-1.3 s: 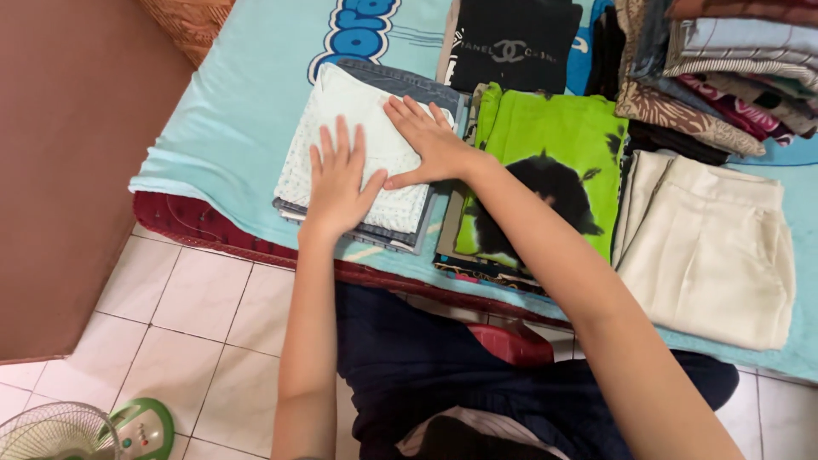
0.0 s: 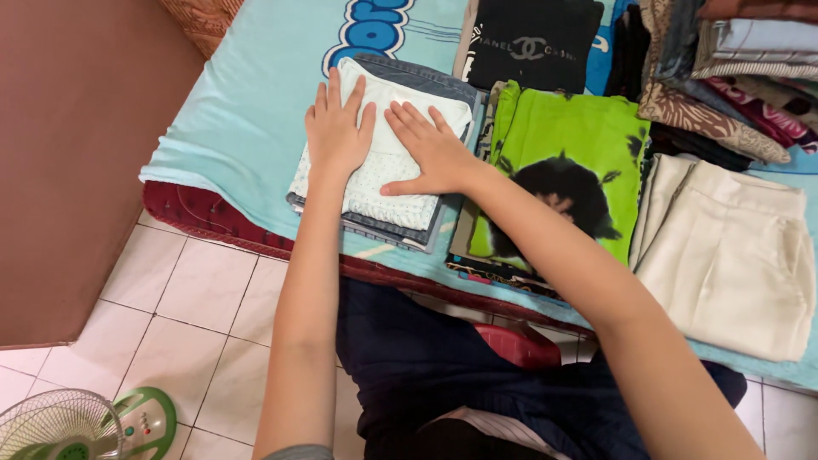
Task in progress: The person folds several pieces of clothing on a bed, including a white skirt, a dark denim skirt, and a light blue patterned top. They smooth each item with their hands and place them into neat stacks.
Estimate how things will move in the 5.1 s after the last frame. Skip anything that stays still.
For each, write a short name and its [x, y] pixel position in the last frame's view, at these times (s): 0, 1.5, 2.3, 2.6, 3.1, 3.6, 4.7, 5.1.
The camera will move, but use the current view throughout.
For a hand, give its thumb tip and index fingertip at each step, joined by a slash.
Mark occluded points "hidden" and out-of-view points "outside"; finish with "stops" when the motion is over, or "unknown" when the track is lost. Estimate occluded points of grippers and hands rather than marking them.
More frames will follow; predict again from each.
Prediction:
left hand: [372, 105]/[361, 77] [369, 107]/[359, 79] [367, 108]/[359, 79] [371, 109]/[355, 78] [384, 140]/[374, 105] [389, 99]/[384, 72] [334, 138]/[308, 106] [336, 143]/[313, 109]
right hand: [382, 195]/[384, 111] [393, 179]/[399, 101] [393, 171]/[396, 99] [395, 153]/[394, 102] [397, 154]/[394, 106] [399, 152]/[397, 106] [397, 154]/[395, 104] [367, 187]/[356, 133]

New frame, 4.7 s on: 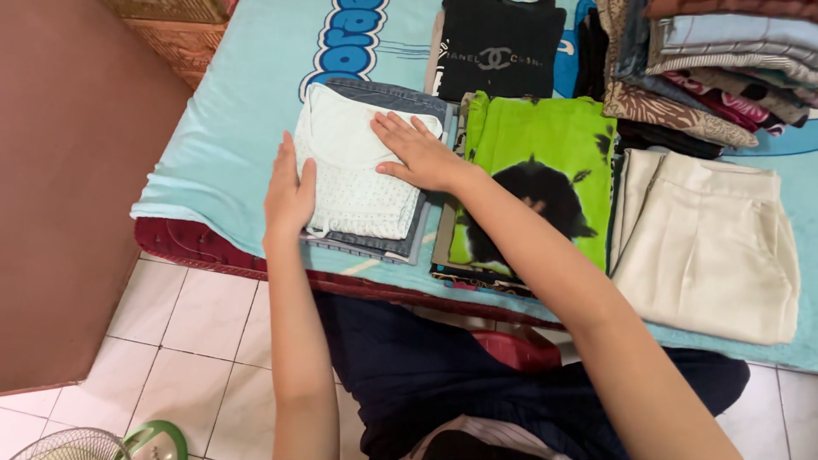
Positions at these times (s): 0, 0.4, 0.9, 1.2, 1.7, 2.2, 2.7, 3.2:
left hand: [311, 162]/[285, 134] [313, 167]/[290, 136] [325, 190]/[302, 158] [354, 233]/[345, 198] [357, 233]/[352, 205] [356, 232]/[351, 205] [355, 233]/[351, 206] [351, 168]/[319, 137]
right hand: [374, 172]/[369, 124] [347, 207]/[332, 155] [367, 172]/[356, 129] [358, 184]/[335, 145] [358, 189]/[332, 168] [356, 213]/[331, 174] [365, 168]/[350, 127] [374, 169]/[382, 112]

